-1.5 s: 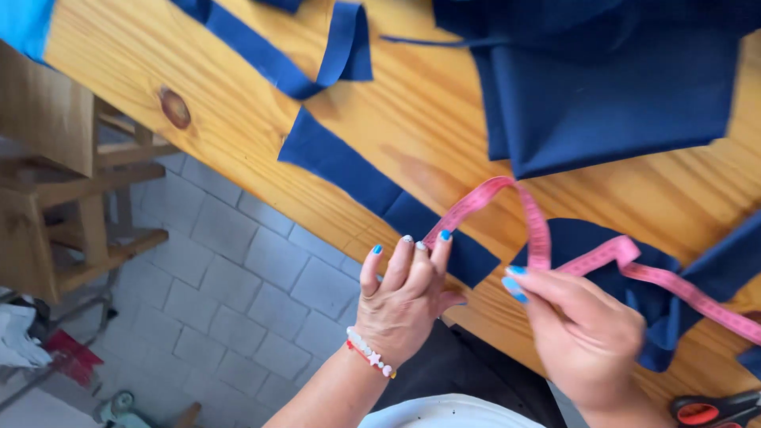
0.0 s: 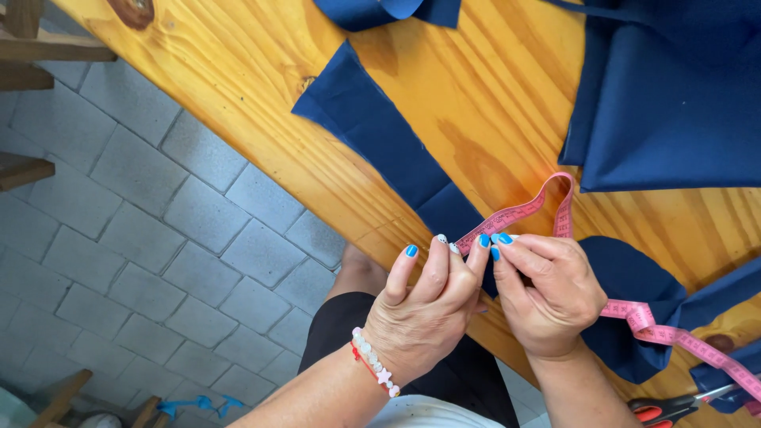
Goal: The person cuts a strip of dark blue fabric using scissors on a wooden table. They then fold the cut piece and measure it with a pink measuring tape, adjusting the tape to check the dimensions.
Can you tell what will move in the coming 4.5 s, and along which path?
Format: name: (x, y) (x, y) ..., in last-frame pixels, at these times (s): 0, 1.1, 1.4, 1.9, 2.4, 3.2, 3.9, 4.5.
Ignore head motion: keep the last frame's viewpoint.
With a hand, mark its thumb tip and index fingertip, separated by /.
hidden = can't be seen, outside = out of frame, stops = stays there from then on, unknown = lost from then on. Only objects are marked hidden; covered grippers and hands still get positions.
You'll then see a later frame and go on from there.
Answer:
pink measuring tape: (564, 220) (572, 217) (571, 219) (576, 222) (585, 236) (512, 228) (527, 272) (526, 278)
small light blue tailor's chalk: (495, 239) (501, 242) (499, 241) (537, 252) (563, 279) hidden hidden hidden
left hand: (481, 293)/(483, 242) (499, 300)/(489, 244) (499, 301)/(489, 244) (498, 301)/(491, 246) (483, 283)/(494, 248) (476, 287)/(493, 252) (490, 343)/(498, 306) (486, 346)/(494, 305)
right hand: (498, 245)/(505, 247) (506, 250)/(507, 248) (502, 248)/(506, 248) (544, 257)/(548, 259) (574, 290)/(575, 280) (526, 214)/(539, 206) (554, 258)/(567, 257) (554, 256)/(563, 256)

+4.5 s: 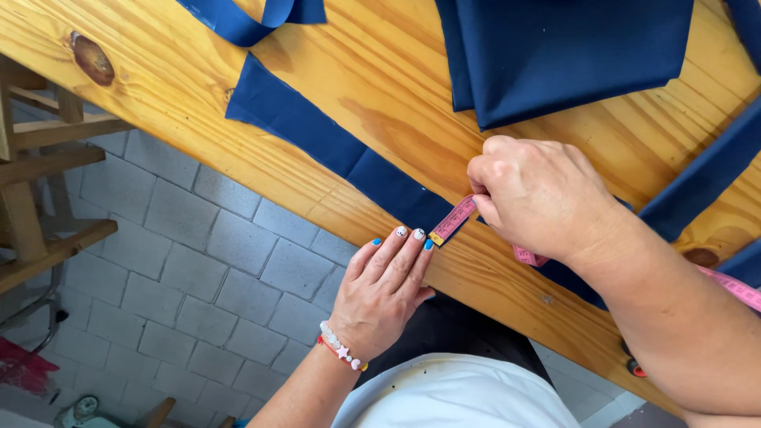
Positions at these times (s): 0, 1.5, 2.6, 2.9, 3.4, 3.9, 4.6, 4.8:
pink measuring tape: (458, 216) (461, 214) (525, 193) (528, 190) stops
small light blue tailor's chalk: hidden hidden (469, 235) (466, 228) (463, 221) (460, 219) (484, 214) (491, 212)
left hand: (436, 284)/(433, 246) (440, 268)/(445, 246) (449, 268)/(450, 230) (450, 270)/(450, 230) (448, 270)/(448, 229) (438, 255)/(443, 232) stops
right hand: (477, 191)/(488, 191) (474, 195)/(492, 190) (473, 236)/(475, 230) (469, 227)/(470, 224) (468, 221)/(467, 222) (465, 216)/(462, 219) (468, 216)/(460, 222) (473, 216)/(464, 224)

